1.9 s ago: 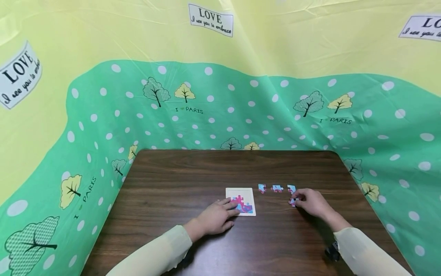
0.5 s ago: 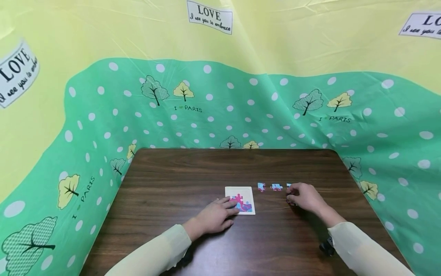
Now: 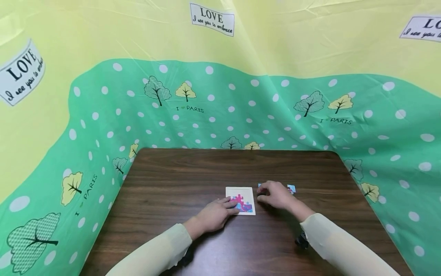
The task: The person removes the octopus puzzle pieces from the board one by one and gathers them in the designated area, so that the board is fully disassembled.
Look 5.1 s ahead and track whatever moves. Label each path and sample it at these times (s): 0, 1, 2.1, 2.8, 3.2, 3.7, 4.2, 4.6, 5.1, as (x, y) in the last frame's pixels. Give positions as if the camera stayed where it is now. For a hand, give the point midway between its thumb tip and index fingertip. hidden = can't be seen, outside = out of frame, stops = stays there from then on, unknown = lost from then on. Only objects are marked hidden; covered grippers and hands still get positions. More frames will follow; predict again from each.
right hand: (265, 196) (244, 202) (245, 200) (245, 197) (245, 197) (246, 196) (245, 197) (243, 199) (248, 195)

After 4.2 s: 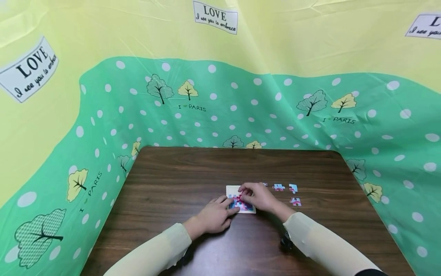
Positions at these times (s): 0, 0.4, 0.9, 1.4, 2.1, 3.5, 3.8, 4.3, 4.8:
pink puzzle piece: (240, 197) (240, 199) (246, 195) (263, 195) (282, 201) stops
right hand: (247, 197) (245, 198) (250, 194) (270, 192) (289, 197) (303, 200) (304, 204) (305, 204) (293, 195)

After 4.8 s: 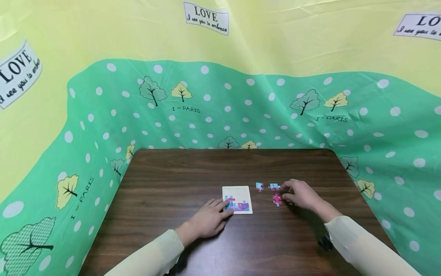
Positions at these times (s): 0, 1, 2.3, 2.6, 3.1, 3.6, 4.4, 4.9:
blue and pink puzzle edge piece: (229, 199) (229, 199) (230, 199) (230, 199) (230, 199) (230, 197) (251, 194) (262, 200)
right hand: (289, 194) (238, 198) (238, 198) (239, 198) (238, 198) (237, 196) (260, 193) (270, 198)

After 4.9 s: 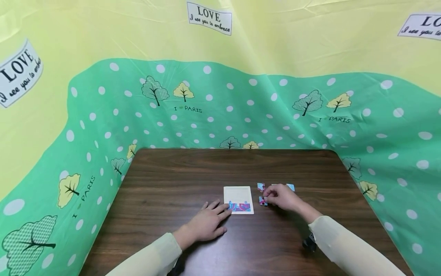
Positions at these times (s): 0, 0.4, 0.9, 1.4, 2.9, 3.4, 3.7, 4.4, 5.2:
purple puzzle corner piece: (246, 207) (246, 207) (246, 207) (246, 207) (245, 208) (245, 207) (245, 206) (251, 203) (279, 207)
right hand: (272, 199) (272, 199) (272, 200) (262, 201) (249, 209) (250, 209) (251, 208) (257, 203) (287, 206)

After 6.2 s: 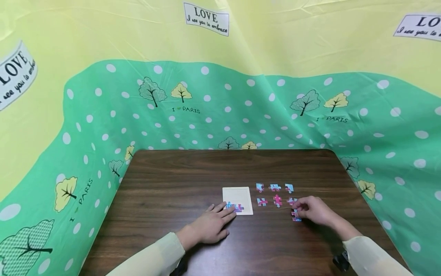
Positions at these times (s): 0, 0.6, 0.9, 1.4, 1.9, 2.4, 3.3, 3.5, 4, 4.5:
right hand: (303, 214) (303, 215) (303, 216) (301, 213) (276, 204) (251, 204) (243, 210) stops

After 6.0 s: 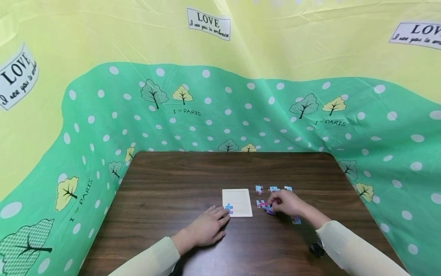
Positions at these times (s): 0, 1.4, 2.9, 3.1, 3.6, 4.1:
blue and magenta puzzle edge piece: (269, 209) (278, 218) hidden hidden hidden hidden
right hand: (277, 208) (285, 216) (238, 209) stops

